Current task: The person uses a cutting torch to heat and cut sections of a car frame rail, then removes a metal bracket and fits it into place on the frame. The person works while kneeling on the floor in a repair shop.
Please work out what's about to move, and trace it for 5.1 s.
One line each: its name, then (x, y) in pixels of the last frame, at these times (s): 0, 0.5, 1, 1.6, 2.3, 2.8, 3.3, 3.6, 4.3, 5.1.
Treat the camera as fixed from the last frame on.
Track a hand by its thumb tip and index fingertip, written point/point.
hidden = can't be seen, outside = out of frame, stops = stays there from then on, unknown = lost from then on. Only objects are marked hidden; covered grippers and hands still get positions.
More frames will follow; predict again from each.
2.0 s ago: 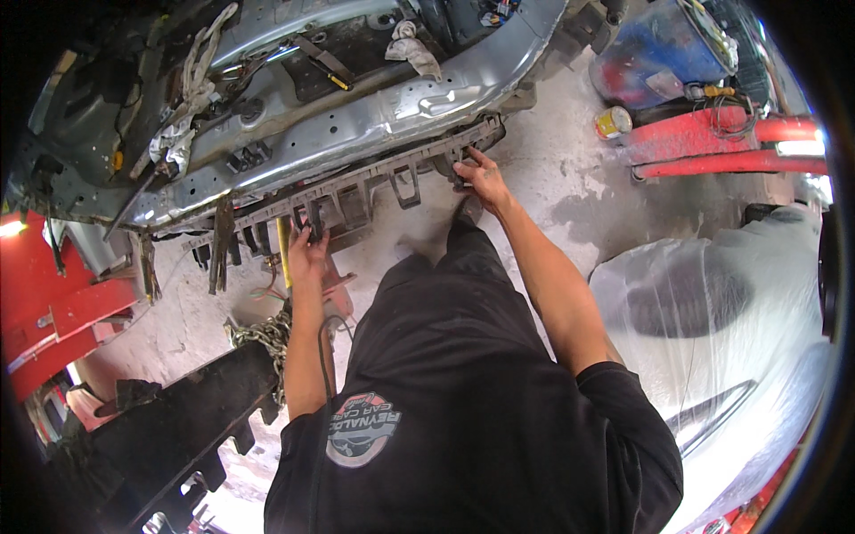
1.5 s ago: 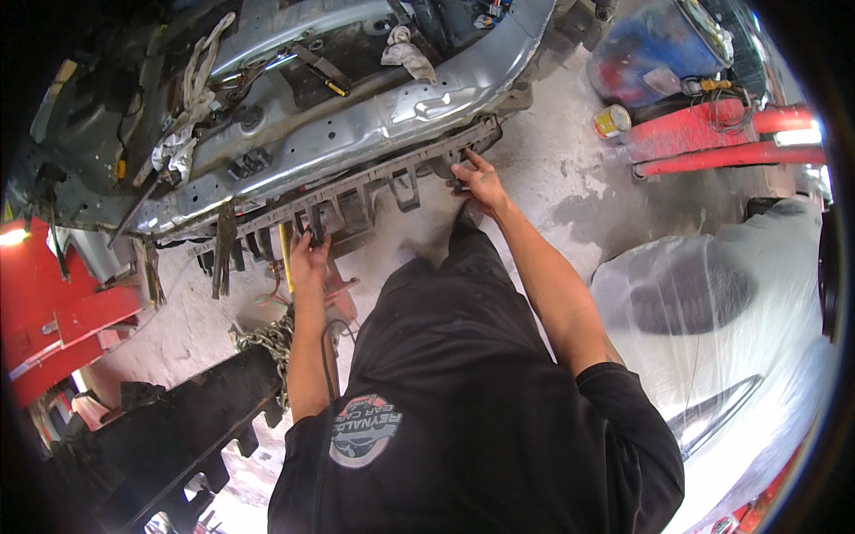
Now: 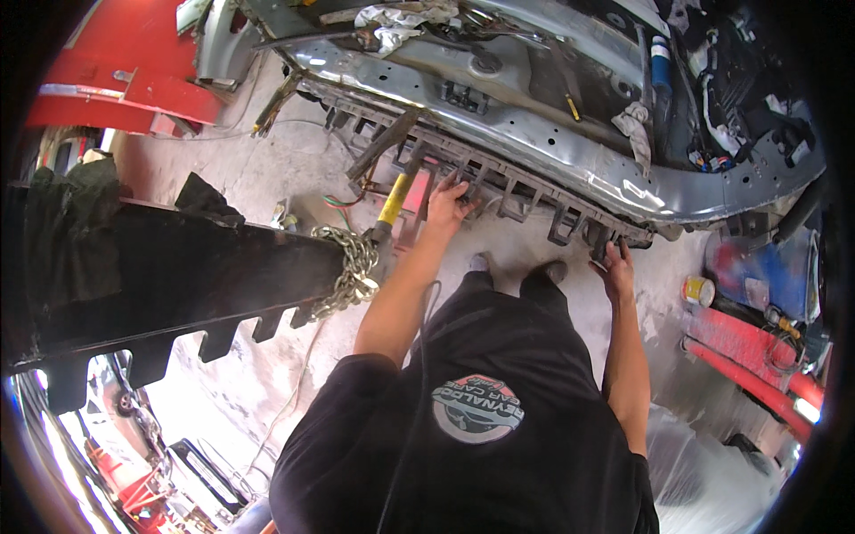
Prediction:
long gray-black slotted bumper bracket: (484, 170) (475, 165) (476, 164) (483, 167) (486, 167) (485, 169) (481, 170) (480, 171) (446, 155) (449, 156)
left hand: (463, 185)/(459, 170) (467, 181)/(462, 168) (470, 178)/(463, 165) (453, 192)/(464, 195) (454, 188)/(463, 190) (453, 187)/(460, 193) (455, 185)/(459, 191) (453, 181)/(459, 186) (409, 166)/(419, 169) (402, 167)/(415, 169)

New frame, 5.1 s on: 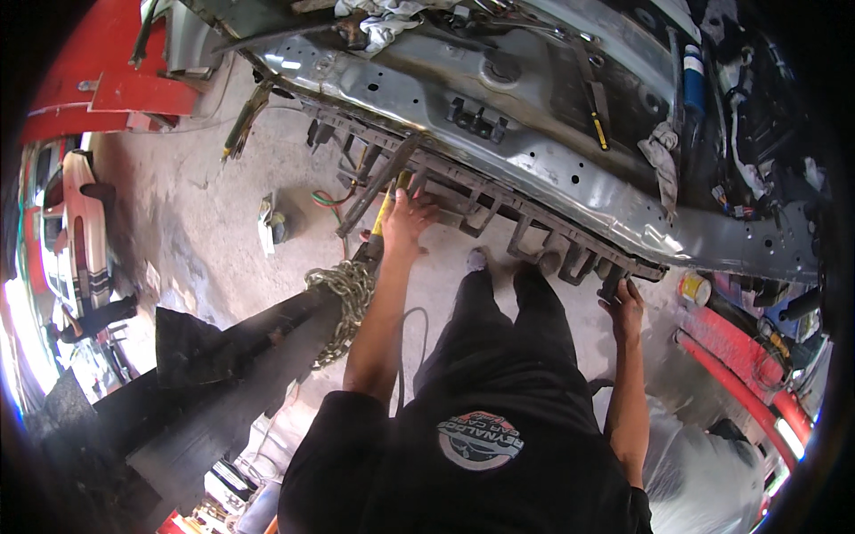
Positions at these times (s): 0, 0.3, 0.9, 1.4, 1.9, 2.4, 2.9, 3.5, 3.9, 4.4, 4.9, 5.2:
long gray-black slotted bumper bracket: (452, 176) (451, 180) (450, 182) (446, 175) (458, 179) (465, 176) (464, 168) (478, 171) (486, 147) (464, 107) (455, 148) (462, 150)
left hand: (397, 191)/(412, 189) (390, 196)/(403, 194) (388, 193)/(402, 192) (388, 195)/(401, 190) (418, 219)/(429, 218) (470, 332)/(477, 328) (466, 388)/(469, 378) (448, 392)/(453, 389) (464, 298)/(468, 289) (436, 219)/(427, 198) (413, 191)/(402, 158) (407, 183)/(404, 152)
right hand: (624, 280)/(615, 276) (621, 279)/(613, 274) (621, 277)/(609, 274) (626, 274)/(613, 277) (627, 277)/(614, 276) (625, 273)/(624, 269) (615, 269)/(626, 260) (621, 279)/(636, 273) (628, 279)/(645, 269) (636, 266)/(654, 259) stops

